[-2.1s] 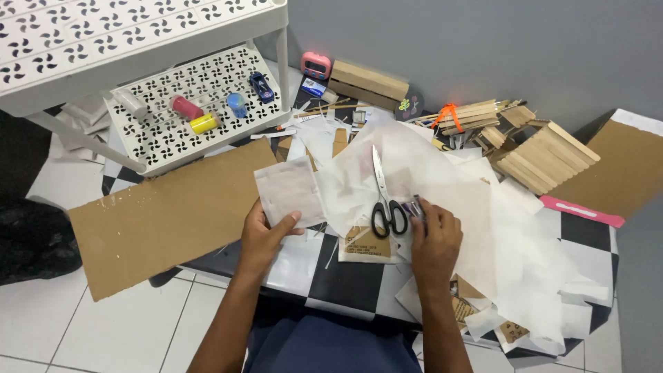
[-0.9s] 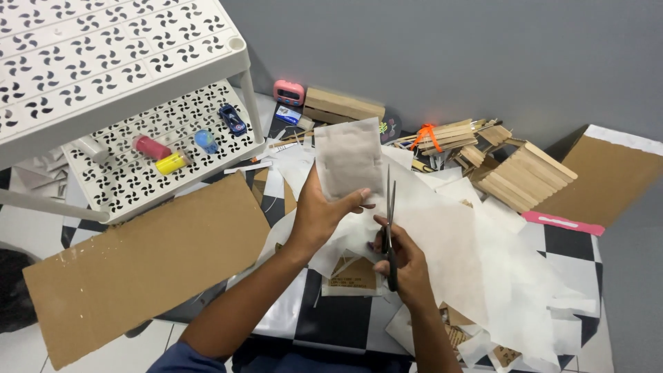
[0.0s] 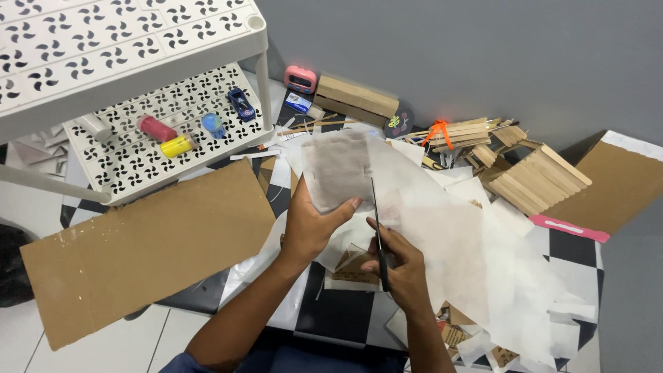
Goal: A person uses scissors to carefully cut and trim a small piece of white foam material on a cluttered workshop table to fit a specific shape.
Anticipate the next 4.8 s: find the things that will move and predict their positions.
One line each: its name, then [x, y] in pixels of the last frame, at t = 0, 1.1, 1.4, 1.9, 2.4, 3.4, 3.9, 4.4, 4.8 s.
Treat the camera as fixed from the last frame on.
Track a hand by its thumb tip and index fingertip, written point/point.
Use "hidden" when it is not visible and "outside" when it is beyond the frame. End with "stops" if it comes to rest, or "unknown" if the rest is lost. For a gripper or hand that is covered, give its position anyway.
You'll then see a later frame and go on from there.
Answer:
black-handled scissors: [379, 236] [384, 231] [385, 229] [388, 230] [420, 225] [388, 241] [370, 253] [368, 250] [370, 245]
small white foam pouch: [338, 170] [354, 193] [357, 201] [362, 214] [364, 229] [334, 209] [326, 202] [326, 203] [329, 207]
left hand: [357, 199]/[335, 167] [368, 220]/[351, 189] [369, 229]/[351, 199] [369, 241]/[353, 212] [366, 260]/[354, 219] [354, 227]/[352, 226] [357, 221]/[355, 219] [357, 222]/[348, 213] [358, 225]/[349, 215]
right hand: [358, 266]/[369, 217] [359, 262]/[376, 225] [361, 258]/[381, 225] [359, 256]/[383, 222] [386, 247]/[403, 212] [362, 272]/[373, 232] [342, 283]/[358, 236] [342, 278]/[362, 233] [341, 277]/[364, 231]

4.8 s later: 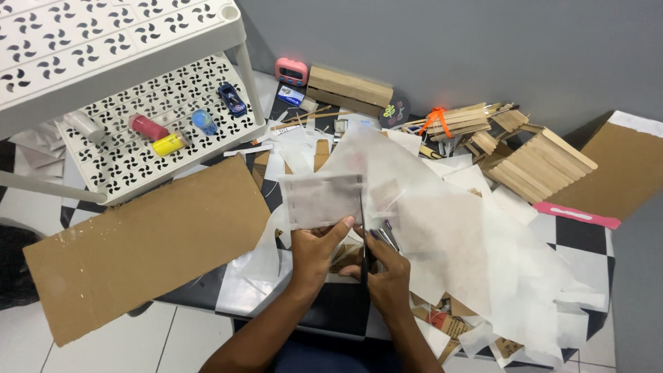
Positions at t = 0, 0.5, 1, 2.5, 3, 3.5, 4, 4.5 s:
black-handled scissors: [365, 238] [371, 234] [381, 230] [362, 250] [359, 248] stops
small white foam pouch: [322, 201] [335, 207] [344, 218] [329, 190] stops
left hand: [351, 218]/[343, 209] [359, 228]/[355, 227] [364, 239]/[361, 239] [350, 218]/[340, 202] [348, 216]/[327, 189] [348, 214]/[323, 188] [351, 217]/[332, 195] [351, 221]/[332, 200]
right hand: [336, 271]/[359, 224] [340, 263]/[359, 236] [353, 252]/[372, 226] [336, 283]/[351, 235] [332, 281]/[348, 234] [332, 281]/[349, 233] [333, 282]/[347, 232] [332, 276]/[350, 229]

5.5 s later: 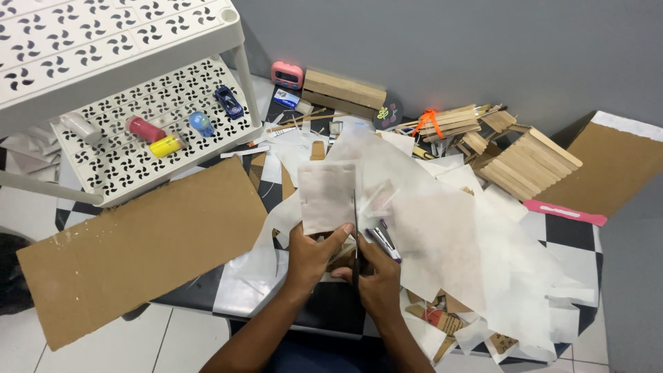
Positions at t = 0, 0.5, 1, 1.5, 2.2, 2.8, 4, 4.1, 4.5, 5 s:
black-handled scissors: [356, 240] [362, 234] [367, 233] [371, 233] [414, 223] [396, 223] [353, 246] stops
small white foam pouch: [327, 197] [336, 203] [342, 211] [345, 217] [354, 246] [342, 212] [320, 196] stops
left hand: [350, 224]/[341, 211] [355, 232]/[345, 215] [358, 240]/[348, 224] [359, 247]/[350, 230] [347, 278]/[340, 269] [357, 235]/[355, 233] [343, 215]/[347, 222] [343, 215]/[348, 230] [343, 217]/[348, 223] [342, 217]/[342, 217]
right hand: [330, 272]/[352, 232] [335, 267]/[356, 232] [338, 261]/[354, 243] [342, 260]/[356, 250] [380, 240]/[393, 218] [365, 246]/[379, 222] [332, 281]/[339, 231] [332, 284]/[337, 232] [335, 285]/[336, 234] [332, 278]/[336, 236]

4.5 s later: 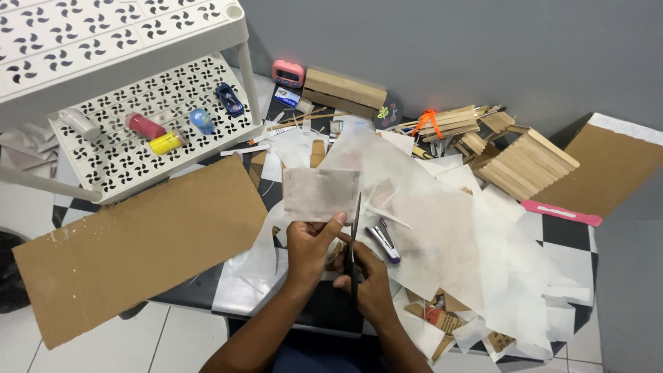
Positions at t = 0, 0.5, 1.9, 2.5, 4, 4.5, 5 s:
black-handled scissors: [353, 245] [352, 243] [368, 232] [389, 226] [347, 248] [347, 241] [349, 239]
small white foam pouch: [321, 195] [321, 196] [317, 204] [345, 212] [314, 186] [314, 189] [320, 190]
left hand: [344, 215]/[348, 222] [343, 216]/[343, 215] [326, 229]/[320, 222] [323, 231]/[330, 230] [335, 214]/[327, 200] stops
right hand: [335, 283]/[336, 232] [333, 276]/[336, 235] [347, 256]/[366, 237] [354, 243]/[366, 225] [321, 279]/[342, 226] [320, 273]/[346, 227] [322, 274]/[350, 229]

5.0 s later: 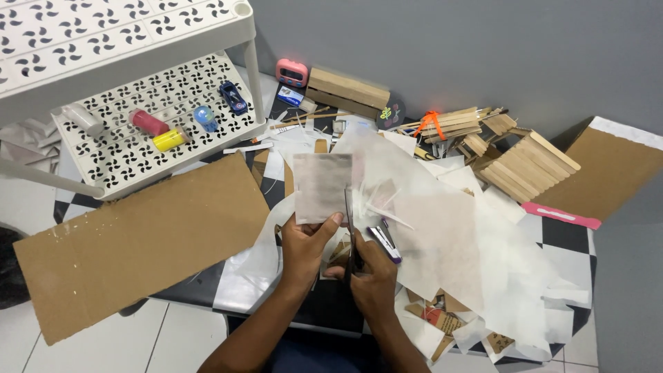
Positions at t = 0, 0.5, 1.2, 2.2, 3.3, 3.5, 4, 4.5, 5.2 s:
black-handled scissors: [351, 238] [352, 238] [353, 233] [367, 223] [348, 247] stops
small white foam pouch: [323, 189] [327, 192] [329, 197] [338, 206] [359, 238] [352, 246] [387, 223] [390, 164] [443, 140]
large white foam sheet: [423, 220] [423, 220] [423, 220] [423, 220] [423, 220] [423, 220] [423, 220] [406, 206] [421, 172]
left hand: [340, 214]/[329, 199] [341, 218]/[333, 205] [342, 222]/[337, 214] [345, 234]/[337, 216] [337, 243]/[340, 241] [330, 238]/[326, 224] [303, 205]/[288, 183] [299, 191]/[303, 184] [279, 181]/[284, 169]
right hand: [323, 272]/[352, 228] [324, 267]/[352, 229] [324, 266]/[355, 225] [344, 248]/[366, 212] [365, 245]/[385, 209] [358, 256]/[369, 222] [393, 236]/[423, 203] [399, 163]/[404, 161] [459, 139]/[462, 143]

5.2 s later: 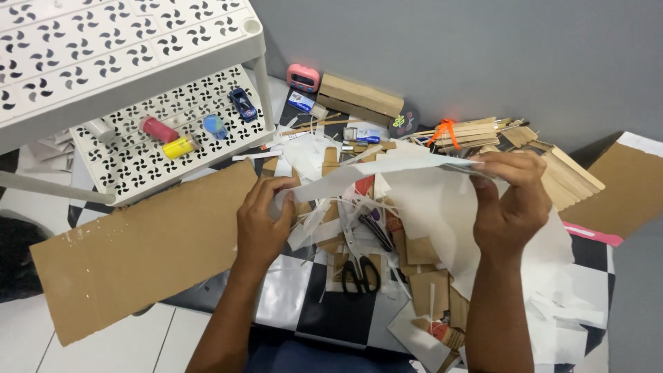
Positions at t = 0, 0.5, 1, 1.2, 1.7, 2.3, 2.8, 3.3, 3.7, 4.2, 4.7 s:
small white foam pouch: [461, 166] [453, 162] [527, 195] [552, 181] [345, 248] [325, 252] [321, 256] [318, 256] [325, 256] [331, 249] [332, 253]
large white foam sheet: [435, 192] [403, 191] [420, 210] [443, 223] [438, 209] [427, 213] [430, 213] [423, 207] [428, 211] [430, 212] [432, 206]
left hand: [287, 196]/[293, 183] [279, 187]/[284, 182] [289, 216]/[288, 206] [316, 232]/[317, 222] [298, 214]/[311, 217] [308, 249]/[313, 223] [308, 256]/[312, 223] [302, 254]/[308, 224] [307, 255]/[313, 225] [316, 253]/[322, 219] [317, 255]/[322, 219]
right hand: [478, 166]/[482, 170] [473, 164]/[480, 179] [541, 201]/[561, 199] [563, 182]/[583, 176] [364, 244]/[357, 222] [338, 245]/[331, 227] [339, 246]/[330, 229] [353, 271]/[346, 271] [354, 261]/[352, 253] [359, 256]/[366, 253] [372, 250]/[367, 249]

